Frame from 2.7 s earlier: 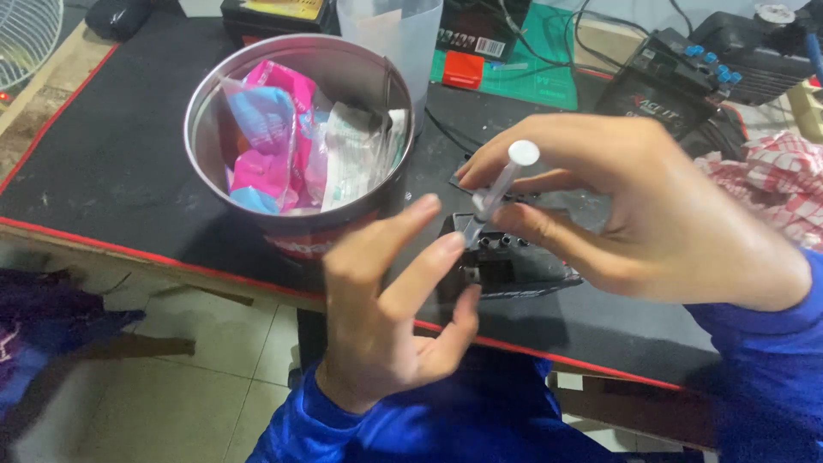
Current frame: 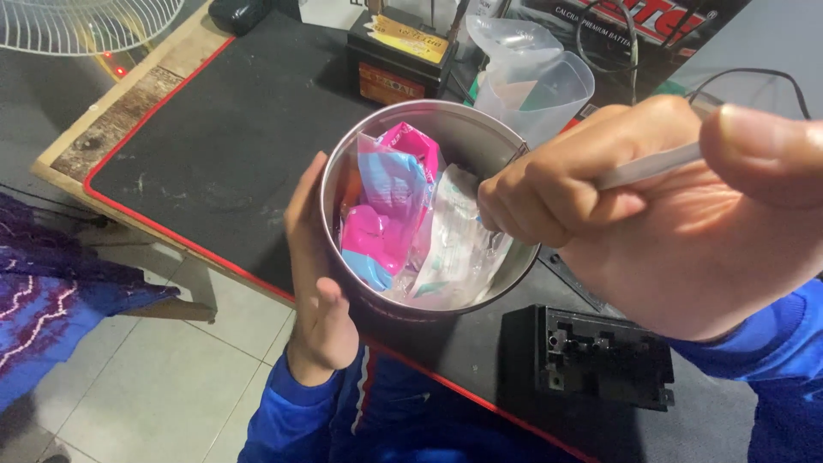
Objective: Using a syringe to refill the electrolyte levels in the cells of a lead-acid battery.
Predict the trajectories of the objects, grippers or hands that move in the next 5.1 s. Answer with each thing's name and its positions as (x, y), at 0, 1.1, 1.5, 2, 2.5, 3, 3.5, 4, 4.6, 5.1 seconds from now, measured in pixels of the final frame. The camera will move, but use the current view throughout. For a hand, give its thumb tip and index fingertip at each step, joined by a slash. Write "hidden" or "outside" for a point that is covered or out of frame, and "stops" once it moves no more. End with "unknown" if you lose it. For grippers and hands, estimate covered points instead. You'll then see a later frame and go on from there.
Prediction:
white plastic syringe: (604, 177) (589, 215) (582, 217) (594, 212) (543, 220) (553, 226) (546, 239) (541, 245) (524, 243) (504, 252)
left hand: (324, 290)/(316, 165) (571, 233)/(544, 178) (520, 251)/(506, 178) (511, 231)/(519, 158) (522, 227)/(526, 173) (527, 230)/(531, 227) (526, 236)/(523, 233) (516, 244)/(529, 240) (514, 247)/(511, 230) (513, 255)/(519, 231)
right hand: outside/(798, 192) (716, 233)/(550, 162) (685, 229)/(578, 173) (704, 244)/(607, 204) (701, 240)/(599, 239) (713, 283)/(642, 263) (635, 293)/(618, 273) (612, 296)/(628, 285) (555, 279)/(597, 284) (508, 265)/(561, 284)

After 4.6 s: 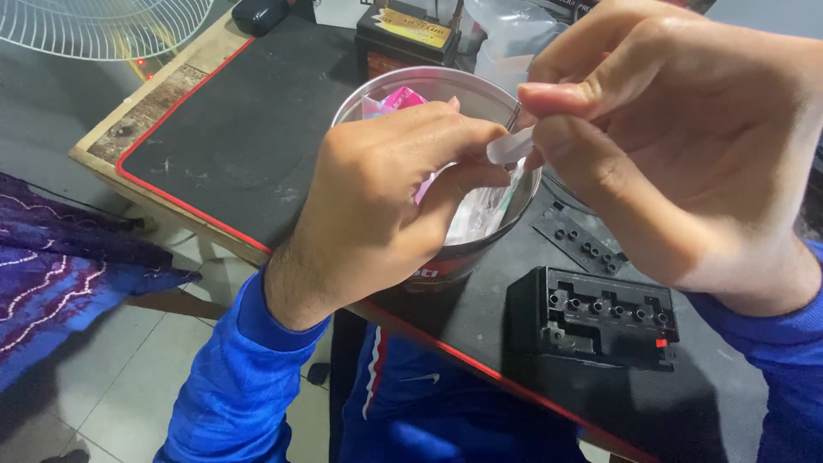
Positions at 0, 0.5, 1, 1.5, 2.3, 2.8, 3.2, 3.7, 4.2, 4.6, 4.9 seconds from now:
white plastic syringe: (509, 148) (491, 156) (481, 161) (473, 163) (493, 158) (511, 168) (498, 174) (489, 194) (507, 191) (503, 188) (489, 190)
left hand: (504, 167)/(500, 145) (502, 169)/(506, 141) (484, 160)/(507, 136) (477, 156)/(499, 145) (501, 159)/(517, 140) (505, 166)/(519, 160) (483, 169)/(500, 163) (490, 191)/(505, 166) (492, 184)/(509, 172) (484, 185)/(511, 165) (494, 181)/(502, 165)
right hand: (533, 159)/(575, 171) (492, 156)/(542, 175) (478, 144)/(532, 172) (474, 144)/(515, 171) (582, 108)/(489, 167) unknown

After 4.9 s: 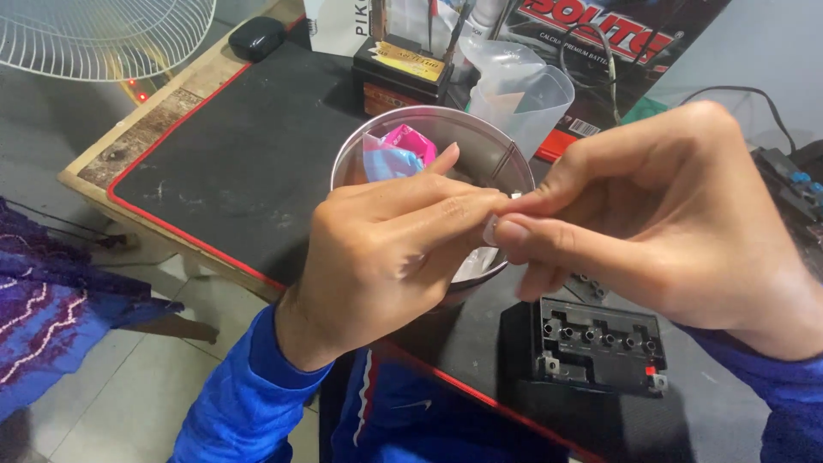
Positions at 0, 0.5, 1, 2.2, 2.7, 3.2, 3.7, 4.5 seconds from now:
white plastic syringe: (491, 230) (521, 232) (508, 231) (514, 239) (521, 234) (518, 240) (532, 240) (546, 248)
left hand: (496, 221)/(503, 207) (500, 225)/(517, 206) (500, 227)/(510, 208) (516, 229)/(516, 215) (514, 229)/(519, 210) (514, 233)/(533, 212) (518, 237)/(529, 220) (528, 244)/(537, 226)

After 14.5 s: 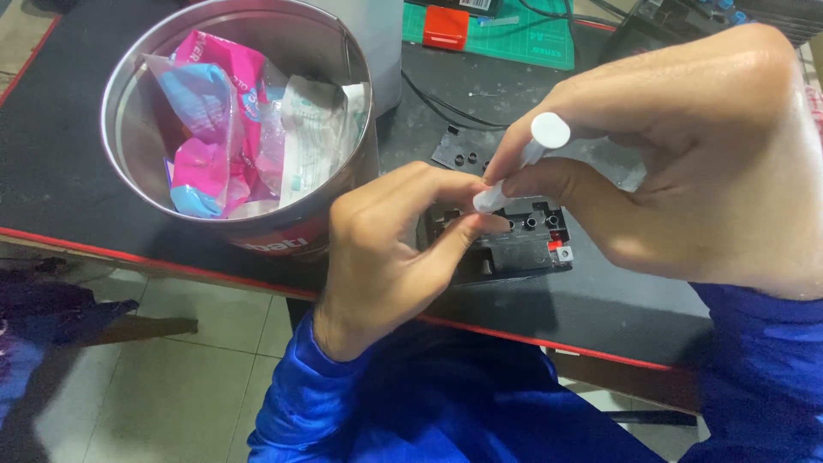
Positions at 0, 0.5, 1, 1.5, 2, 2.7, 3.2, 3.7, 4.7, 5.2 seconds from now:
left hand: (493, 209)/(482, 200) (472, 205)/(486, 193) (481, 214)/(489, 200) (478, 211)/(488, 199) (469, 206)/(485, 197) (475, 213)/(484, 180) (483, 217)/(486, 162) (475, 217)/(478, 163) (484, 216)/(479, 146) (488, 217)/(488, 140)

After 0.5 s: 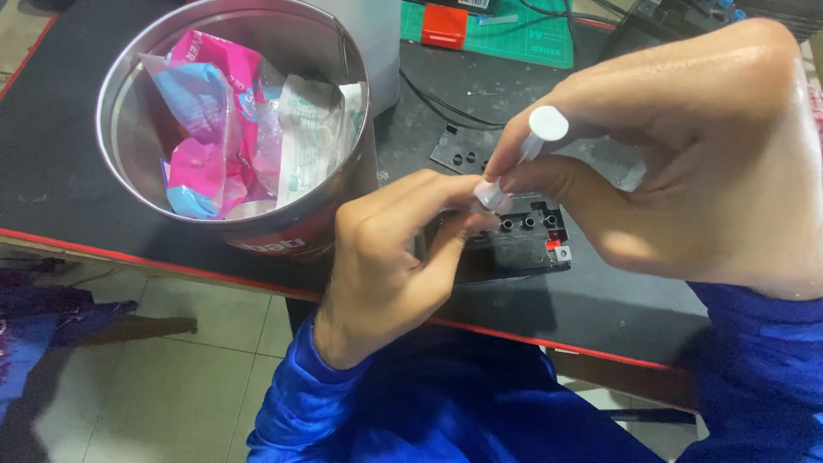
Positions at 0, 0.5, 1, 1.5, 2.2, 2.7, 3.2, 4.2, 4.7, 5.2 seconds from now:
left hand: (475, 207)/(489, 195) (484, 216)/(492, 202) (481, 213)/(491, 200) (472, 208)/(488, 199) (478, 214)/(487, 182) (486, 219)/(489, 164) (478, 219)/(482, 165) (487, 218)/(483, 148) (491, 219)/(492, 142) (483, 210)/(489, 151)

